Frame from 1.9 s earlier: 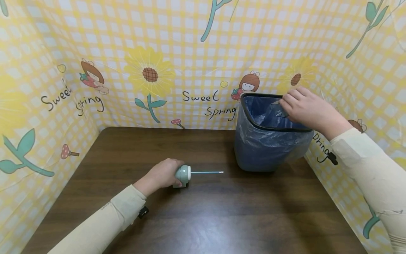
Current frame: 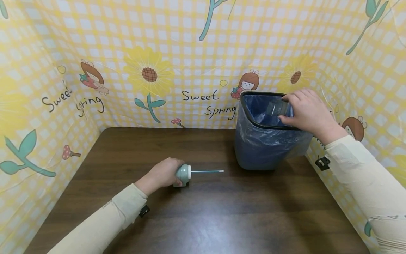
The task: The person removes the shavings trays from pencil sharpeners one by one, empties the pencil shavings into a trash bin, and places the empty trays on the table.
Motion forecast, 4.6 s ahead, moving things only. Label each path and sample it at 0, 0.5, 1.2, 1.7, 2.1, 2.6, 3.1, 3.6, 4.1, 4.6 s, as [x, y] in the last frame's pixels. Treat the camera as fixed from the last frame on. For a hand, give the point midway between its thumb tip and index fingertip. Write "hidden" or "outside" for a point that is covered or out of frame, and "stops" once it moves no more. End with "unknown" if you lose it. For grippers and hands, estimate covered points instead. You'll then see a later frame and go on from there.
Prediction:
clear gray plastic shavings tray: [277, 109] [278, 107] [278, 106] [278, 104] [277, 104] [272, 104] [268, 105] [264, 105] [260, 105] [255, 103]
right hand: [274, 110] [275, 108] [275, 107] [276, 106] [275, 106] [270, 106] [266, 106] [263, 106] [260, 106] [255, 105]

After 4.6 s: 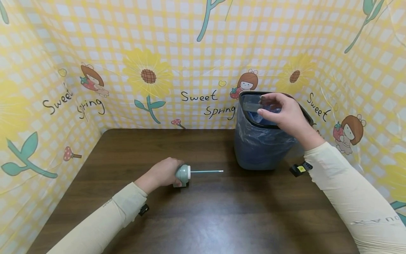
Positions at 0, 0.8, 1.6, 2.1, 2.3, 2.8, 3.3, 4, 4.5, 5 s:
clear gray plastic shavings tray: [252, 103] [245, 103] [239, 106] [236, 108] [234, 109] [230, 113] [225, 117] [221, 125] [219, 129] [218, 133]
right hand: [253, 105] [245, 105] [240, 107] [237, 109] [235, 110] [231, 114] [226, 118] [222, 125] [220, 129] [219, 134]

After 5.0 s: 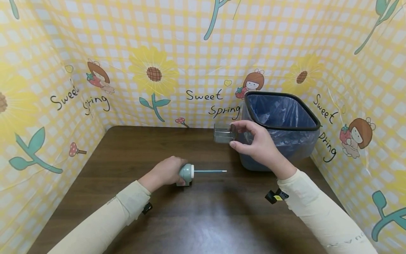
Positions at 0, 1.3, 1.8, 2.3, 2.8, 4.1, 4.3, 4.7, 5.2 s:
clear gray plastic shavings tray: [223, 133] [220, 144] [218, 149] [218, 152] [214, 160] [211, 168] [210, 170] [209, 173] [208, 178]
right hand: [224, 134] [220, 145] [219, 149] [218, 153] [213, 159] [210, 168] [209, 170] [209, 173] [207, 177]

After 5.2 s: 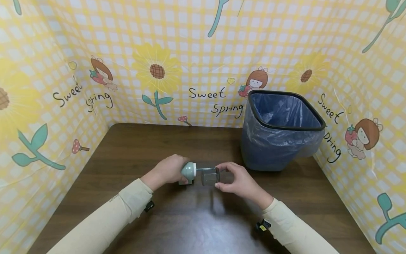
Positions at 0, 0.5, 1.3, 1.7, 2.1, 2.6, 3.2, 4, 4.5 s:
clear gray plastic shavings tray: [210, 177] [208, 181] [207, 183] [206, 185] [206, 186] [206, 188] stops
right hand: [209, 176] [207, 179] [206, 182] [205, 184] [205, 185] [205, 187] stops

